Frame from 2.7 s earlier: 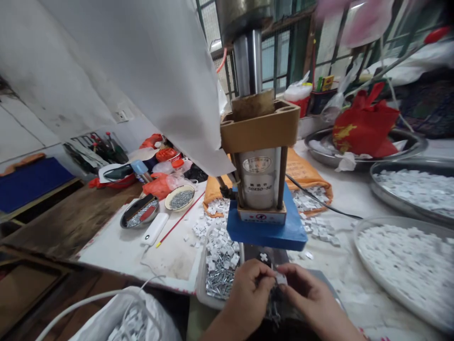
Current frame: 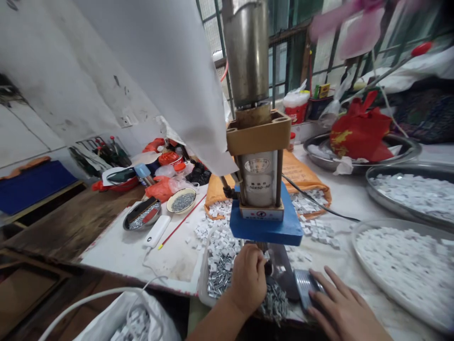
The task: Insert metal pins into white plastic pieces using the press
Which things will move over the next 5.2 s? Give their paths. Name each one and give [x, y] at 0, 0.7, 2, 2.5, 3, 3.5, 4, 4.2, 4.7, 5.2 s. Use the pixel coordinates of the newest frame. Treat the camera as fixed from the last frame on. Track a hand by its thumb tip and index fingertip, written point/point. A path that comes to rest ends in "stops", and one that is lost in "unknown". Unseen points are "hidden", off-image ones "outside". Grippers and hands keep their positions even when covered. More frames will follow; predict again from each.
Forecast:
small metal pin: hidden hidden hidden hidden hidden hidden hidden hidden [231, 265] [262, 279]
left hand: [259, 260]/[266, 264] [254, 246]/[262, 252] [239, 273]/[245, 280] [228, 277]/[236, 278] [248, 270]/[248, 267] [236, 273]/[244, 273] [227, 281]/[233, 284] [232, 287]/[238, 283] [231, 268]/[234, 270] [262, 282]/[260, 280]
right hand: [313, 308]/[311, 300] [263, 253]/[258, 254] [270, 280]/[268, 283] [270, 279]/[269, 282] [270, 282]/[268, 285] [271, 285]/[267, 290] [269, 280]/[269, 284] [267, 279]/[267, 283] [266, 278]/[266, 282] [264, 281]/[266, 291]

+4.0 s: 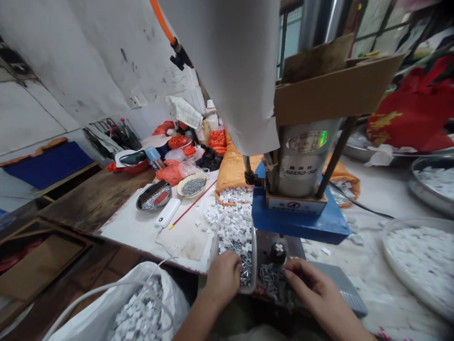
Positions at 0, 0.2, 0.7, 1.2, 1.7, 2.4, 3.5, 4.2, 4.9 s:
white square plastic piece: hidden hidden hidden hidden hidden hidden [285, 267] [279, 242] [283, 245]
small metal pin: hidden hidden [243, 250] [278, 269] [260, 267] hidden hidden hidden hidden
left hand: [237, 264]/[243, 268] [242, 270]/[248, 268] [243, 254]/[245, 256] [278, 272]/[275, 269] [250, 264]/[255, 264] [227, 249]/[231, 251] [275, 277]/[291, 267] [274, 243]/[281, 244] [274, 249]/[282, 254]
right hand: [285, 270]/[284, 274] [282, 269]/[281, 272] [282, 268]/[280, 271] [281, 271]/[281, 280] [274, 275]/[270, 278] [278, 269]/[276, 270] [281, 266]/[275, 267] [281, 247]/[276, 245] [325, 296]/[324, 291]

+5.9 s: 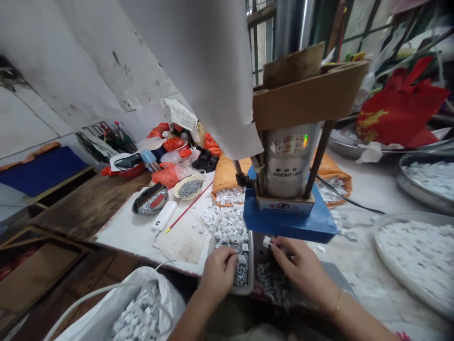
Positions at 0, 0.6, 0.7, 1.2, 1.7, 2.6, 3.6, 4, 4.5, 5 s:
white square plastic piece: hidden hidden hidden hidden hidden hidden hidden hidden [251, 255] [282, 270]
small metal pin: hidden hidden hidden hidden [265, 268] [283, 273] [285, 282] hidden hidden hidden
left hand: [235, 256]/[240, 260] [234, 267]/[239, 271] [234, 265]/[238, 268] [242, 262]/[245, 266] [259, 274]/[267, 274] [278, 274]/[281, 278] [283, 285]/[287, 285] [222, 240]/[227, 245] [241, 253]/[245, 256] [278, 278]/[282, 269]
right hand: [274, 245]/[272, 247] [292, 263]/[291, 265] [288, 268]/[286, 272] [288, 274]/[284, 278] [290, 273]/[289, 279] [287, 273]/[289, 273] [283, 280]/[279, 270] [280, 273]/[276, 262] [272, 268]/[267, 264] [282, 268]/[275, 265]

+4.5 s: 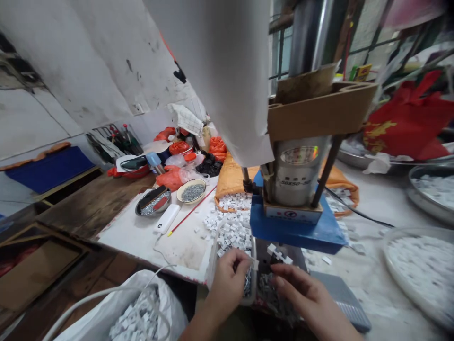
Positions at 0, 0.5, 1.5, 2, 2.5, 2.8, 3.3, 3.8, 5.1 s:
white square plastic piece: [254, 263] [286, 281] [276, 249] [282, 253] [285, 257] [286, 258] [271, 252] stops
left hand: [244, 260]/[248, 264] [282, 289]/[286, 279] [270, 250]/[277, 254] [275, 255]/[284, 257] [274, 259]/[279, 263] [277, 257]/[283, 259] [236, 248]/[241, 246] [243, 278]/[248, 283] [288, 297]/[288, 291]
right hand: [276, 278]/[271, 273] [286, 278]/[279, 275] [279, 257]/[276, 255] [283, 261]/[279, 255] [333, 319]/[331, 311] [303, 284]/[298, 262] [279, 254]/[273, 253] [290, 259]/[285, 255] [288, 290]/[290, 288]

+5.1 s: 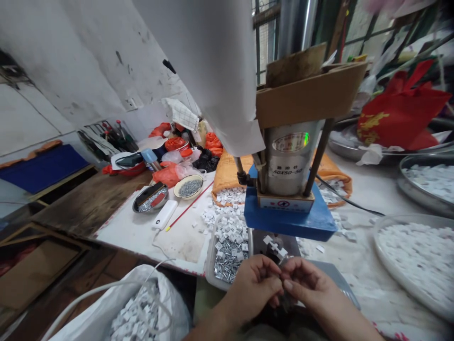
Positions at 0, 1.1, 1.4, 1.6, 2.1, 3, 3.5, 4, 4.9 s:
white square plastic piece: hidden hidden [260, 260] [273, 266] [287, 267] [276, 243] [279, 245] [276, 244] [268, 250]
left hand: [283, 283]/[282, 278] [230, 242]/[235, 246] [245, 252]/[251, 256] [270, 274]/[270, 269] [278, 281]/[297, 277] [269, 243]/[276, 245] [268, 248]/[276, 254] [269, 243]/[274, 243] [241, 270]/[248, 272]
right hand: [282, 277]/[284, 276] [274, 273]/[276, 280] [272, 269]/[268, 268] [273, 270]/[265, 263] [279, 270]/[276, 271] [278, 251]/[274, 247] [322, 301]/[318, 294] [284, 265]/[276, 245] [273, 255]/[271, 245]

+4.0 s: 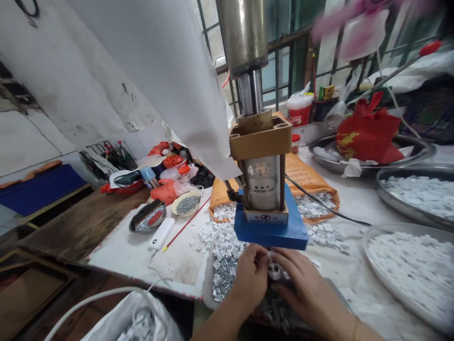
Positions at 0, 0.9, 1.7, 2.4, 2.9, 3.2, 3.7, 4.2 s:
white square plastic piece: [270, 258] [263, 265] stops
left hand: [264, 257]/[268, 258] [239, 290]/[246, 291] [243, 286]/[244, 285] [269, 298]/[267, 295] [264, 299]/[262, 292] [266, 301]/[265, 295] [241, 276]/[244, 279] [231, 257]/[237, 260]
right hand: [279, 281]/[270, 260] [268, 270]/[266, 260] [273, 288]/[267, 292] [270, 293]/[270, 287] [271, 298]/[269, 290] [270, 299]/[269, 294] [270, 290]/[269, 283] [271, 291]/[271, 288]

